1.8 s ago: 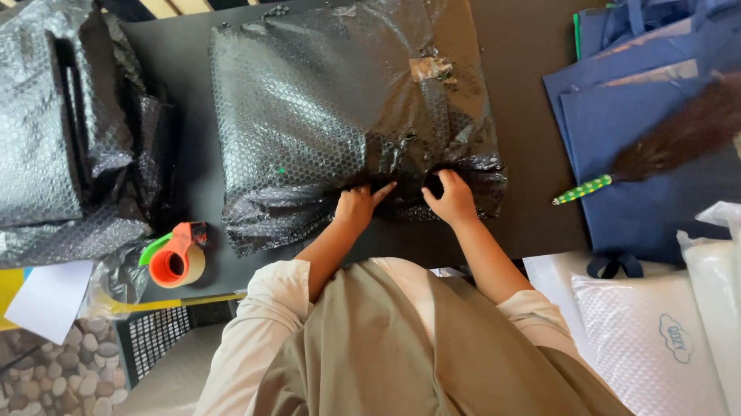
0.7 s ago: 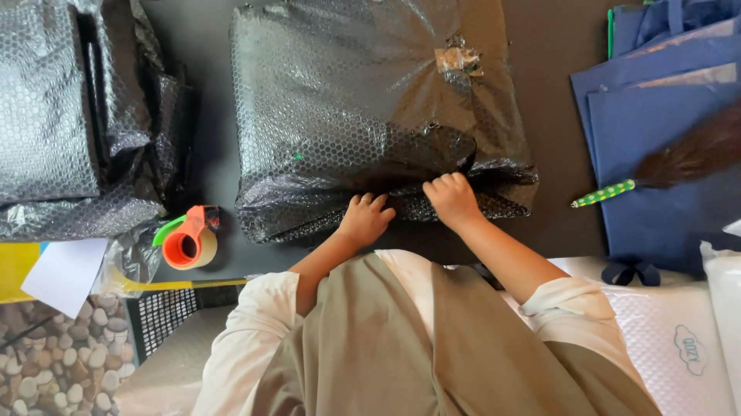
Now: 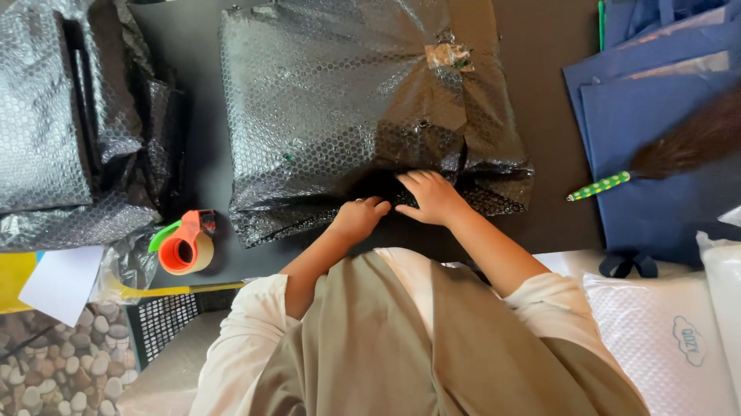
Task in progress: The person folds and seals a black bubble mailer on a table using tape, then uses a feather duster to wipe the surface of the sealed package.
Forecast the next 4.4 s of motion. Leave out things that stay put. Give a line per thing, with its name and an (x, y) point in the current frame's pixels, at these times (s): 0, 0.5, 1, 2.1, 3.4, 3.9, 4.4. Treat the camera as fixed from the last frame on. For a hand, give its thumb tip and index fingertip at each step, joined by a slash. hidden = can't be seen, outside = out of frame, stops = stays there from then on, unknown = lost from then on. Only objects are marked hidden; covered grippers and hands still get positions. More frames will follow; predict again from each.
piece of clear tape: hidden hidden hidden hidden (268, 285) (268, 285) (218, 301)
left hand: (384, 211)/(387, 206) (377, 185)/(378, 184) (380, 169)/(375, 171) (382, 170)/(377, 162) (276, 200)/(273, 193) (239, 296)/(222, 284) (252, 288)/(252, 293)
right hand: (395, 209)/(399, 177) (391, 211)/(402, 173) (413, 170)/(414, 173) (445, 163)/(473, 143) (373, 185)/(366, 162) (382, 184)/(368, 159) (388, 183)/(371, 160)

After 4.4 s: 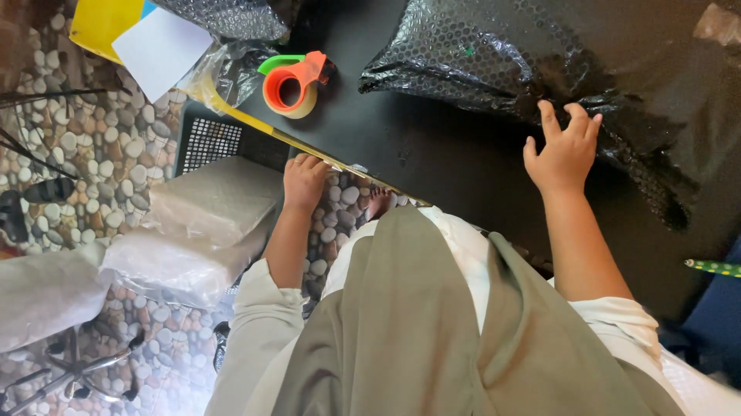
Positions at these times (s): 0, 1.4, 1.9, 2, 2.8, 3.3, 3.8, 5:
black bubble mailer package: (573, 64) (592, 41) (605, 12) (603, 12) (607, 14) (605, 11) (615, 17) (604, 20)
piece of clear tape: (315, 159) (534, 140) (538, 108) (555, 108) (557, 109) (584, 102) stops
left hand: (330, 163)/(328, 168) (504, 128)/(508, 123) (529, 81)/(528, 76) (528, 83)/(533, 77) (534, 126)/(574, 90) (381, 110)/(384, 93) (391, 130)/(376, 96) (421, 113)/(418, 112)
right hand: (535, 141)/(544, 106) (578, 145)/(631, 81) (564, 140)/(576, 90) (554, 139)/(552, 109) (532, 151)/(541, 113) (584, 163)/(606, 122) (431, 138)/(424, 106) (423, 98)/(430, 92)

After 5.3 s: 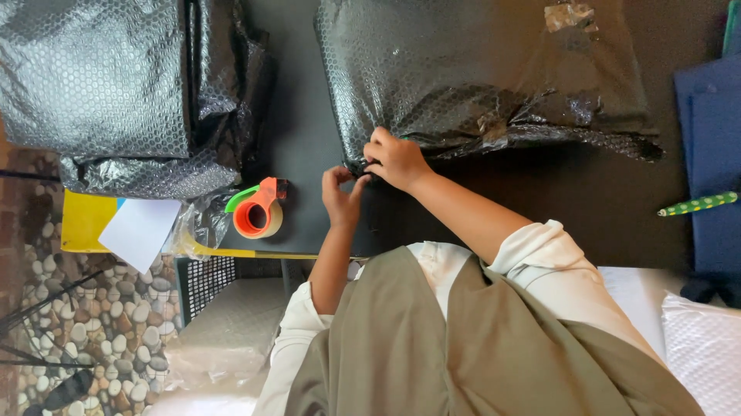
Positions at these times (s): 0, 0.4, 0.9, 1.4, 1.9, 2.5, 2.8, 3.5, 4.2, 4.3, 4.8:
black bubble mailer package: (477, 67) (478, 68) (474, 92) (474, 103) (476, 96) (479, 82) (481, 70) (481, 69) (486, 70) (489, 72) (481, 67)
piece of clear tape: hidden hidden (342, 255) (335, 268) (335, 287) (355, 206) (358, 160) (349, 146) (377, 166) (383, 164) (394, 124)
left hand: (368, 176)/(347, 173) (364, 166)/(344, 162) (340, 252)/(334, 233) (329, 276)/(334, 279) (332, 296)/(331, 292) (344, 202)/(342, 199) (351, 162)/(347, 153) (355, 161)/(348, 144) (366, 169)/(361, 142) (369, 169)/(367, 141) (342, 148)/(347, 114)
right hand: (367, 169)/(373, 160) (366, 168)/(374, 147) (364, 164)/(374, 147) (362, 165)/(374, 148) (362, 164)/(373, 149) (364, 163)/(371, 147) (368, 163)/(372, 145) (366, 159)/(353, 147) (392, 188)/(370, 172) (407, 186)/(388, 170) (581, 163)/(600, 121)

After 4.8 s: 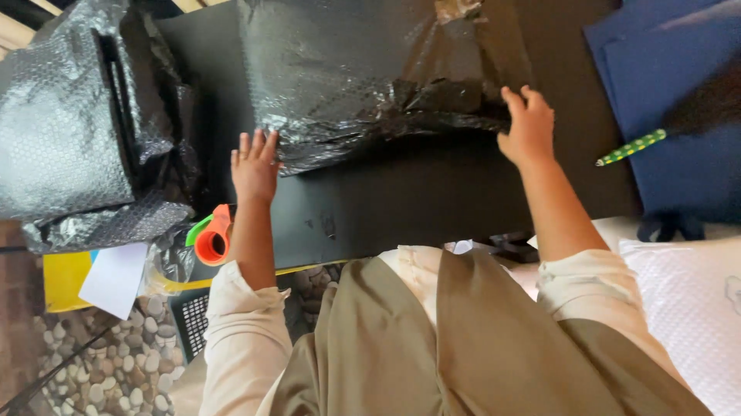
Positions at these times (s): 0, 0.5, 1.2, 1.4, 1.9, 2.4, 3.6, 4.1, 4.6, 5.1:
black bubble mailer package: (382, 64) (384, 64) (378, 67) (378, 68) (378, 65) (378, 63) (414, 101) (410, 104) (404, 100) (375, 103)
piece of clear tape: hidden hidden hidden hidden hidden hidden (317, 270) (328, 278) (336, 303) (390, 223)
left hand: (279, 164)/(274, 131) (469, 176)/(502, 142) (474, 187)/(473, 191) (476, 184)/(471, 187) (475, 159)/(479, 146) (487, 148)/(489, 136) (317, 271)/(321, 270) (332, 284)/(332, 289) (327, 313)/(331, 314) (381, 225)/(376, 221)
right hand: (501, 133)/(505, 90) (520, 167)/(522, 158) (499, 181)/(486, 151) (482, 190)/(474, 155) (482, 156)/(484, 154) (491, 147)/(499, 143) (494, 139)/(516, 131) (491, 140)/(513, 130) (492, 140)/(511, 130) (485, 145)/(504, 135)

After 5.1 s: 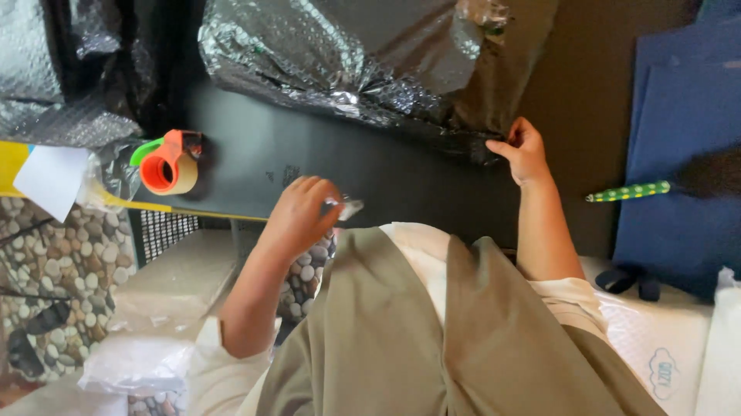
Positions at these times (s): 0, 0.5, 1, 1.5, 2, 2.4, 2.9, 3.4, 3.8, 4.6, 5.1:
black bubble mailer package: (376, 58) (383, 17) (388, 14) (388, 14) (391, 14) (392, 15) (403, 8) (403, 3) (388, 3) (386, 11) (343, 89)
feather duster with green handle: (683, 181) (683, 181) (683, 181) (683, 181) (683, 181) (683, 181) (683, 181) outside (715, 91) (592, 55) (511, 30)
piece of clear tape: (348, 208) (480, 139) (474, 137) (480, 135) (484, 139) (491, 139) (496, 133) (433, 213) stops
left hand: (339, 208)/(333, 203) (464, 137)/(463, 121) (463, 136)/(458, 117) (464, 134)/(459, 117) (468, 118)/(462, 116) (473, 117)/(469, 111) (479, 140)/(500, 125) (336, 60)/(321, 30) (288, 72)/(242, 35) (240, 50)/(213, 39) (238, 159)/(193, 132)
right hand: (483, 142)/(507, 137) (478, 144)/(502, 140) (486, 150)/(512, 130) (485, 139)/(494, 132) (491, 146)/(495, 149) (489, 157)/(494, 159) (467, 177)/(478, 147) (593, 183)/(630, 181) (583, 173)/(607, 165) (528, 132)/(569, 124) (491, 169)/(512, 151)

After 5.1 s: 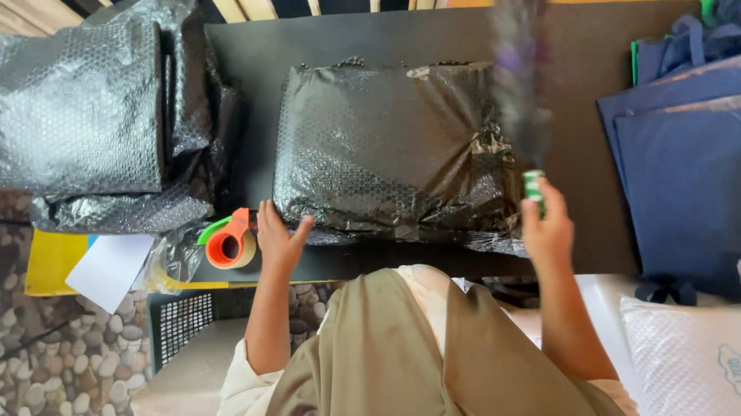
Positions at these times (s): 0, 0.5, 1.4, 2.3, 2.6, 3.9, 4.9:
feather duster with green handle: (523, 98) (395, 97) (360, 159) (449, 140) (410, 238) (430, 204) (464, 166)
left hand: (312, 219)/(268, 202) (338, 236)/(285, 196) (331, 221)/(291, 194) (333, 222)/(291, 193) (297, 212)/(291, 191) (332, 221)/(290, 193) (331, 219)/(288, 192)
right hand: (529, 198)/(542, 182) (456, 178)/(449, 157) (454, 196)/(440, 179) (537, 212)/(524, 194) (523, 251)/(506, 235) (545, 236)/(528, 224) (579, 247)/(567, 226)

